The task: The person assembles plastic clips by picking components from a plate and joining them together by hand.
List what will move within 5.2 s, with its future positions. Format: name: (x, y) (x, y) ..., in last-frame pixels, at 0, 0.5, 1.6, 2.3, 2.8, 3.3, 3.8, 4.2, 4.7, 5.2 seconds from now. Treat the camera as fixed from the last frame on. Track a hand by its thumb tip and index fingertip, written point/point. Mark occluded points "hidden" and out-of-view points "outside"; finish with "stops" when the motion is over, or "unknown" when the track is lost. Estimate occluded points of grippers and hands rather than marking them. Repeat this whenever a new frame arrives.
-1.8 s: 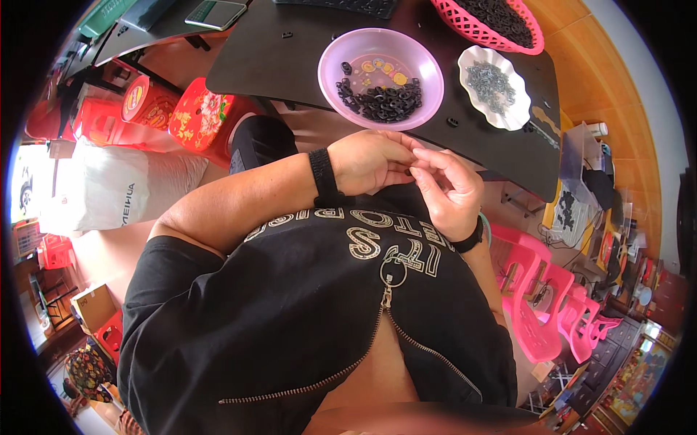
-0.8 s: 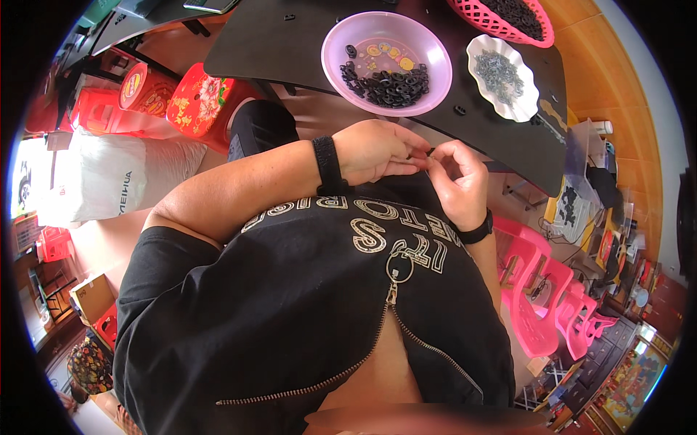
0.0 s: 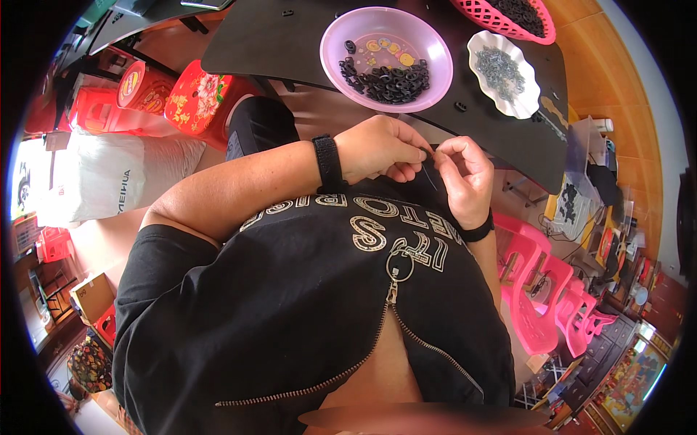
black oval plastic clip shell: (460, 107) (460, 107) (460, 107) (460, 107) (460, 107) (460, 107) (464, 111) (441, 126) (432, 136) (430, 139)
left hand: (423, 154)/(429, 156) (420, 150)/(430, 148) (418, 157)/(431, 144) (416, 160)/(432, 145) (416, 161)/(432, 145) (414, 147)/(425, 135) (413, 143)/(422, 136) (414, 142)/(426, 130) (411, 145)/(428, 127) (413, 148)/(428, 128)
right hand: (438, 153)/(440, 156) (432, 155)/(433, 153) (434, 153)/(433, 155) (432, 156)/(432, 161) (429, 157)/(429, 164) (458, 125)/(453, 125) (462, 113)/(466, 106) (453, 126)/(448, 118) (443, 134)/(436, 129) (438, 136)/(434, 129)

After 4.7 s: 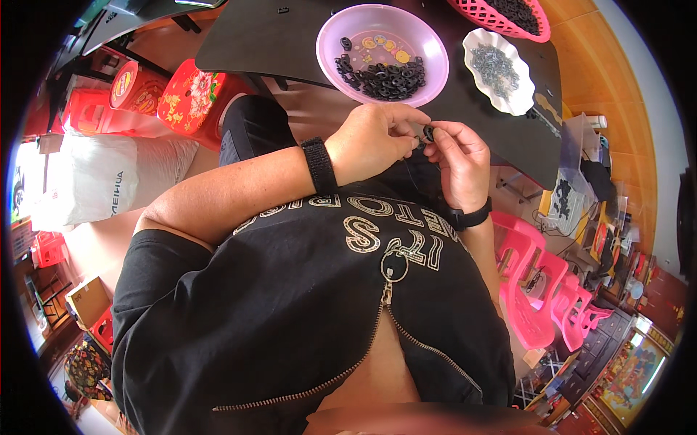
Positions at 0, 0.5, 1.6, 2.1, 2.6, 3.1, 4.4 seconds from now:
left hand: (408, 142)/(424, 124) (409, 145)/(424, 125) (410, 138)/(423, 120) (417, 129)/(425, 120) (420, 130)/(413, 140) (417, 137)/(410, 145) (417, 124)/(413, 131)
right hand: (439, 130)/(432, 126) (434, 133)/(430, 126) (422, 139)/(423, 123) (421, 142)/(433, 122) (415, 147)/(425, 124) (411, 149)/(421, 134) (434, 133)/(436, 114)

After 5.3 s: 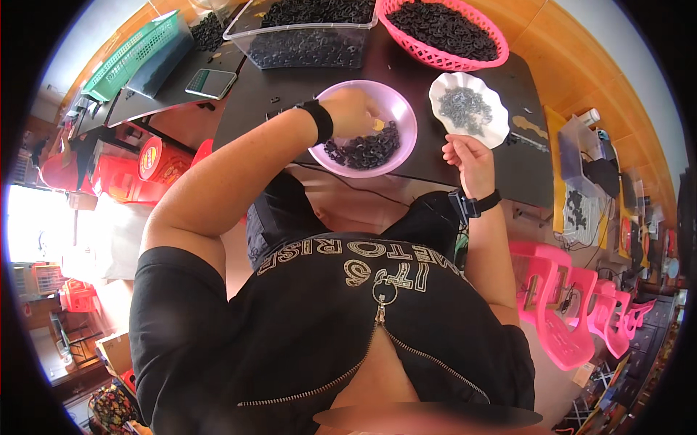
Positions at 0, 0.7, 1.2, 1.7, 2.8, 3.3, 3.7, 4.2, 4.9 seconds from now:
tiny metal spring: hidden hidden hidden hidden hidden (395, 116) (391, 139) (386, 152) (376, 175)
left hand: (375, 121)/(378, 113) (353, 110)/(354, 100) (290, 115)/(302, 111) (310, 119)/(316, 109) (318, 123)/(325, 110) stops
right hand: (456, 141)/(446, 137) (451, 145)/(443, 139) (472, 144)/(466, 134) (475, 129)/(477, 108) (490, 115)/(489, 111) (400, 118)/(393, 111) (397, 140)/(394, 137) (386, 144)/(388, 142) (382, 175)/(381, 174)

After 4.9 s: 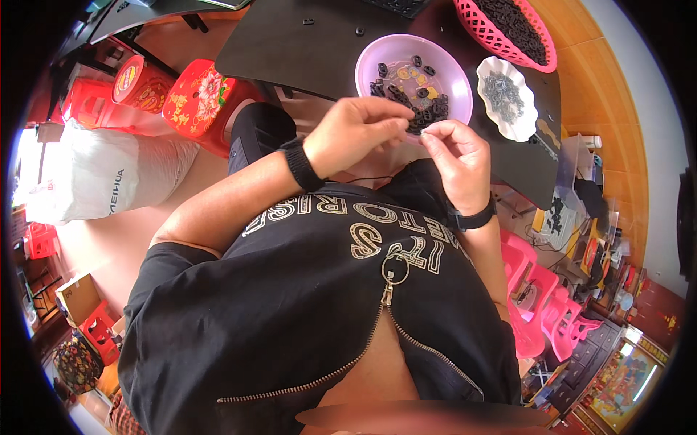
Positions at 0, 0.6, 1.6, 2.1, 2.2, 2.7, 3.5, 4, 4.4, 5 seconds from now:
tiny metal spring: (419, 134) (419, 139) (413, 138) (407, 138) (408, 139) (415, 144) (421, 149) (418, 137) hidden hidden
left hand: (401, 119)/(410, 112) (413, 139)/(418, 137) (406, 141)/(412, 135) (401, 147)/(410, 128) (401, 150)/(411, 131) (408, 149)/(407, 148) (414, 157)/(413, 158) (411, 133)/(414, 143) (409, 154)/(414, 167) (398, 168)/(410, 174)
right hand: (426, 136)/(426, 134) (423, 144)/(423, 139) (417, 146)/(416, 138) (415, 155)/(414, 141) (416, 156)/(415, 143) (422, 149)/(423, 144) (427, 154)/(420, 157) (427, 140)/(426, 134) (493, 75)/(494, 60) (443, 86)/(441, 80)

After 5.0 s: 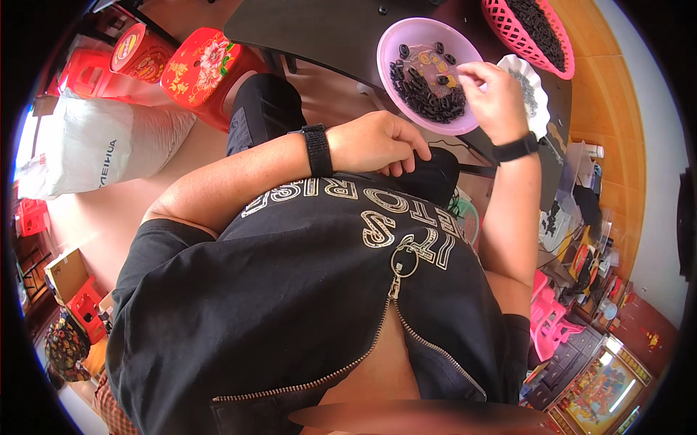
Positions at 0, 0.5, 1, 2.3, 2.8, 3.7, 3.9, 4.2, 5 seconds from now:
right hand: (464, 77)/(462, 71) (433, 93)/(437, 90) (436, 97)/(439, 94) (427, 87)/(426, 82) (455, 93)/(456, 90) (429, 88)/(429, 87) (439, 88)/(439, 86) (450, 98)/(444, 93) (433, 100)/(435, 98)

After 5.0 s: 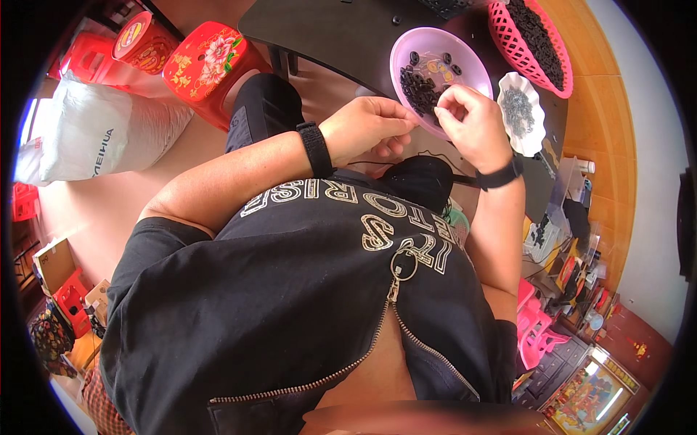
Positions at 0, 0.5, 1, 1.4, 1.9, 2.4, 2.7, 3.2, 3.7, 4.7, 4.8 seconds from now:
small black plastic clip piece: (436, 110) (426, 129) (436, 135) (441, 142) (435, 147) stops
left hand: (411, 125)/(413, 127) (425, 133)/(424, 138) (433, 132)/(431, 139) (437, 142)/(438, 147) (432, 147)/(431, 152) (428, 145)/(426, 153) (428, 143)/(428, 151) (426, 146)/(425, 154) (425, 145)/(422, 153) (427, 141)/(428, 146) (427, 143)/(426, 149)
right hand: (439, 112)/(441, 110) (434, 133)/(432, 132) (456, 137)/(451, 128) (452, 144)/(448, 140) (441, 145)/(438, 147) (444, 143)/(438, 145) (445, 143)/(437, 142) (441, 144)/(435, 148) (438, 142)/(434, 147) (442, 143)/(439, 138) (441, 145)/(439, 139)

